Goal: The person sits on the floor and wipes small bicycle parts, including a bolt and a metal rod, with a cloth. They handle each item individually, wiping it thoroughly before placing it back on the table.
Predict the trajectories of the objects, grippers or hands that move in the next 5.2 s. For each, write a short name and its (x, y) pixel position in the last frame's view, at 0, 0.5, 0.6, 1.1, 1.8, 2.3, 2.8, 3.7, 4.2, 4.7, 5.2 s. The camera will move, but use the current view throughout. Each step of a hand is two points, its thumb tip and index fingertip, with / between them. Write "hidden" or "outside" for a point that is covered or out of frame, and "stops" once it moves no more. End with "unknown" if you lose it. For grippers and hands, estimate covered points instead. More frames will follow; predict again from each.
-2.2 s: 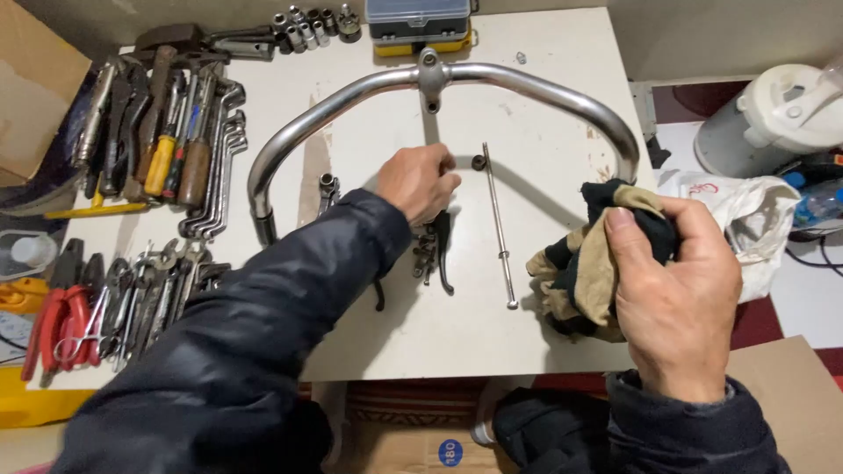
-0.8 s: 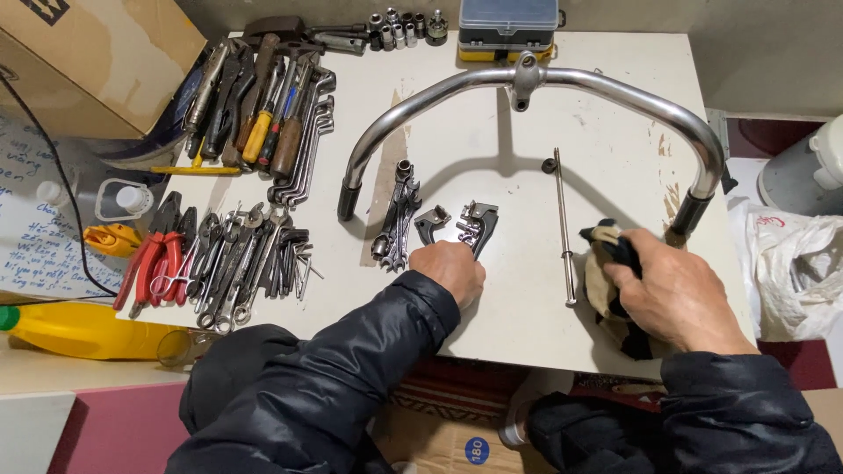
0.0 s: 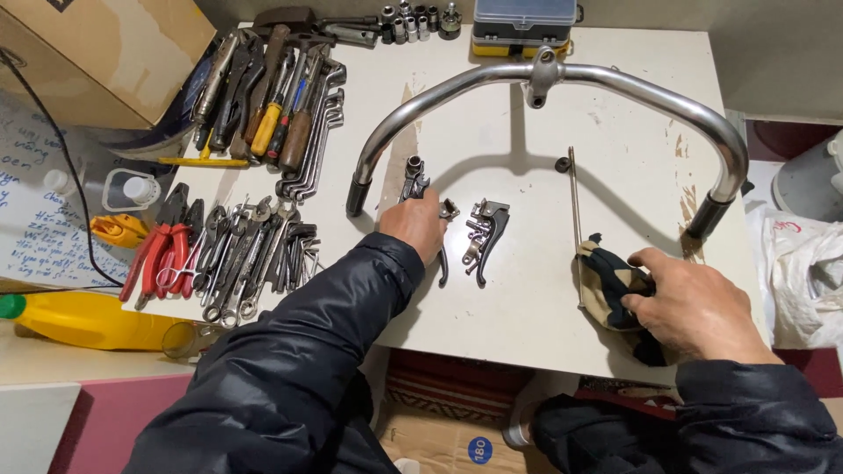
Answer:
black and beige cloth: (611, 292) (616, 288) (610, 285) (636, 282) (571, 254) (535, 259) (537, 276) (505, 279) (483, 220) (487, 237) (507, 270)
left hand: (442, 219)/(428, 210) (452, 224)/(458, 228) (453, 225)/(457, 229) (469, 223)/(461, 229) (536, 266)/(520, 281) (545, 274)/(562, 270) (534, 271)/(539, 292) (557, 263)/(554, 262) (553, 264)/(556, 253) (556, 245)/(536, 272) (524, 246)/(519, 266)
right hand: (631, 297)/(635, 267) (624, 273)/(645, 271) (606, 295)/(631, 268) (642, 268)/(664, 278) (603, 257)/(598, 255) (570, 257)/(571, 233) (573, 263)/(577, 252) (598, 248)/(603, 241) (677, 266)/(661, 234) (661, 249)/(658, 234) (603, 241)/(599, 237)

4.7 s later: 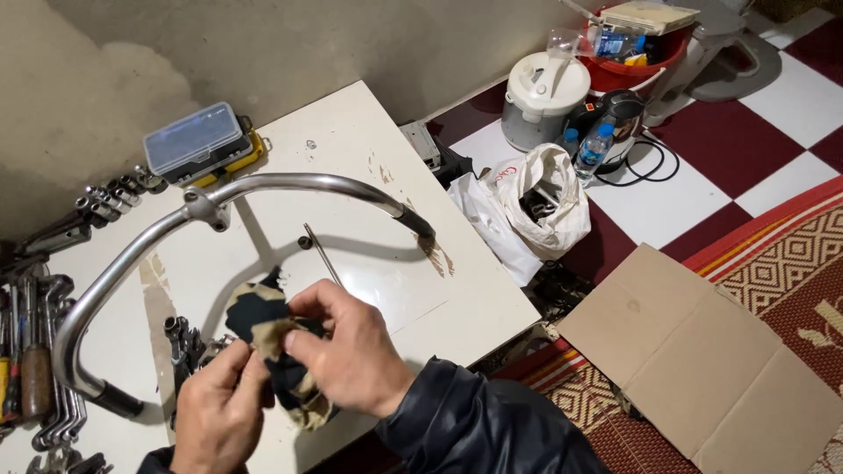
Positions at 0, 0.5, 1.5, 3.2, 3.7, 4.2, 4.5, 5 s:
black and beige cloth: (277, 345) (331, 348) (345, 367) (351, 354) (351, 354) (351, 354) (351, 354) (343, 382)
small metal bolt: hidden hidden hidden hidden hidden hidden (306, 378) (235, 377)
left hand: (264, 354)/(264, 386) (243, 371)/(247, 391) (246, 386)/(261, 398) unknown
right hand: (286, 335)/(287, 320) (286, 332)/(286, 328) (229, 401)/(226, 352) (448, 154)/(440, 142) (445, 155)/(436, 144) (454, 155)/(461, 139) (376, 324)/(375, 302) (233, 422)/(262, 422)

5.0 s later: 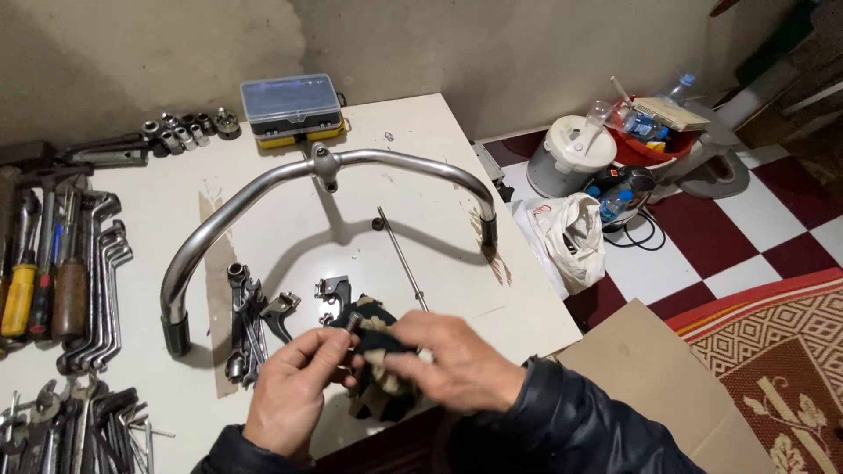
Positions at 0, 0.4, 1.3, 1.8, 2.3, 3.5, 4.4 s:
black and beige cloth: (382, 362) (404, 337) (399, 376) (397, 376) (405, 369) (419, 335) (421, 340)
left hand: (344, 337)/(358, 347) (353, 341)/(368, 350) (365, 353)/(364, 376) (354, 349)/(359, 371) (350, 340)/(353, 364) (359, 346)/(360, 365) (361, 355)/(364, 374)
right hand: (385, 356)/(400, 364) (390, 326)/(377, 311) (368, 352)/(378, 357) (365, 352)/(363, 348) (382, 315)/(372, 314) (389, 344)/(406, 343) (391, 349)/(399, 346)

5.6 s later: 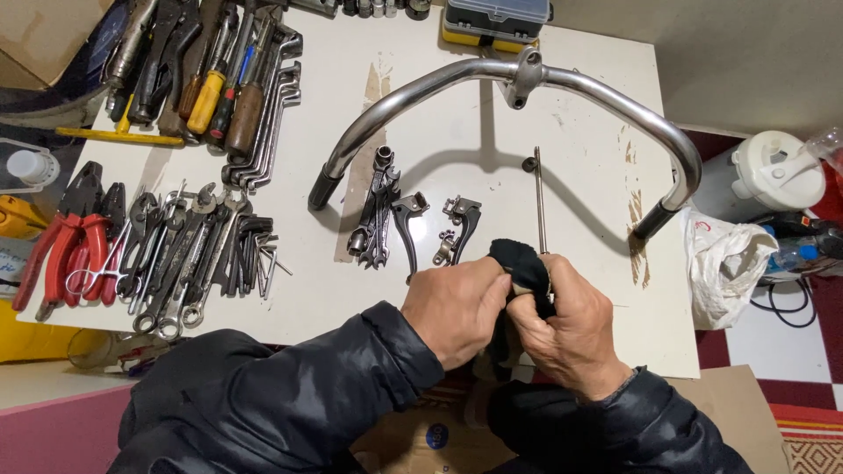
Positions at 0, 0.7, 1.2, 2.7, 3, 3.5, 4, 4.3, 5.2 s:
black and beige cloth: (518, 290) (519, 296) (523, 291) (512, 304) (528, 298) (528, 303) (528, 296) (512, 293) (522, 306)
small metal bolt: hidden hidden hidden hidden (514, 269) (517, 268) (519, 267) (500, 241) hidden
left hand: (504, 279)/(490, 295) (505, 284)/(492, 297) (507, 281)/(490, 293) (501, 269)/(495, 292) (500, 258)/(498, 295) (511, 272)/(499, 302) (506, 262)/(511, 290) (487, 237)/(499, 263) (508, 274)/(508, 278)
right hand: (532, 294)/(532, 278) (526, 293)/(528, 294) (529, 293)/(543, 290) (523, 270)/(513, 273) (555, 242)/(545, 250) (528, 259)/(527, 267) (559, 241)/(545, 241) (548, 262)/(552, 225) (536, 261)/(519, 266)

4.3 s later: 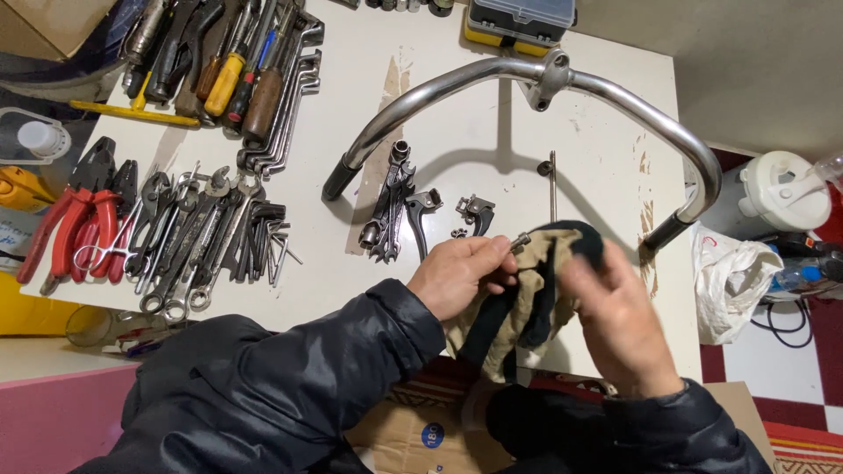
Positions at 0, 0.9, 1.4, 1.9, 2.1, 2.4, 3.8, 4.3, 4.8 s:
small metal bolt: (519, 244) hidden hidden hidden hidden hidden hidden hidden (528, 267)
left hand: (506, 239)/(516, 266) (528, 276)/(527, 281) (521, 268)/(517, 296) (524, 268)/(512, 297) (523, 269)/(504, 285) (522, 266)/(502, 292) (525, 269)/(516, 290) (515, 261)/(514, 292) (514, 265)/(509, 287)
right hand: (568, 268)/(573, 231) (556, 265)/(538, 269) (538, 277)/(530, 293) (540, 290)/(532, 273) (541, 268)/(532, 302) (541, 273)/(528, 284) (547, 273)/(536, 268) (542, 279)/(523, 263) (580, 251)/(556, 255)

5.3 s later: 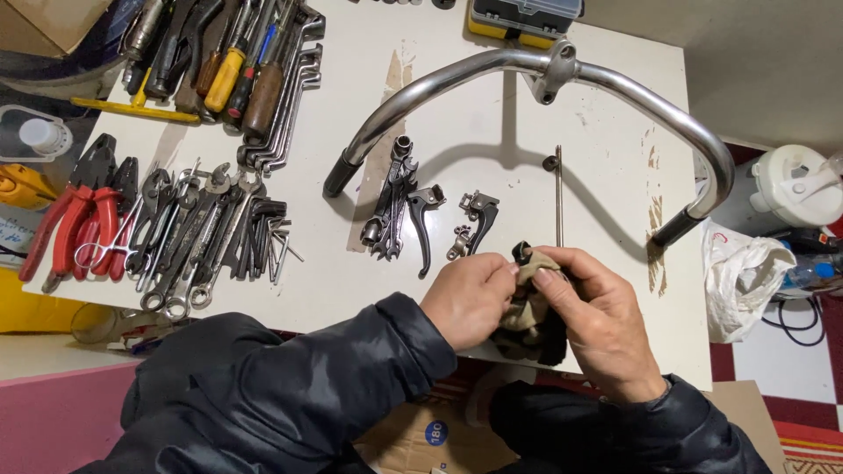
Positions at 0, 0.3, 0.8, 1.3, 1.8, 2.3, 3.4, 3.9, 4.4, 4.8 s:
black and beige cloth: (531, 305) (539, 303) (536, 306) (552, 291) (545, 297) (540, 305) (529, 306) (544, 293) (548, 305) (541, 310)
small metal bolt: hidden hidden hidden (524, 262) (531, 268) hidden hidden (530, 264) (540, 271) hidden
left hand: (515, 267)/(505, 296) (522, 277)/(510, 286) (519, 273)/(498, 294) (508, 256)/(512, 283) (514, 262)/(518, 290) (525, 274)/(525, 302) (522, 272)/(522, 299) (516, 267)/(521, 291) (524, 273)/(526, 300) (528, 281)/(525, 309)
right hand: (540, 275)/(529, 256) (552, 265)/(540, 259) (538, 271)/(534, 292) (590, 245)/(558, 250) (573, 247)/(549, 253) (559, 254)/(540, 269) (539, 273)/(531, 278) (576, 253)/(554, 248) (572, 251)/(552, 255) (551, 268)/(540, 270)

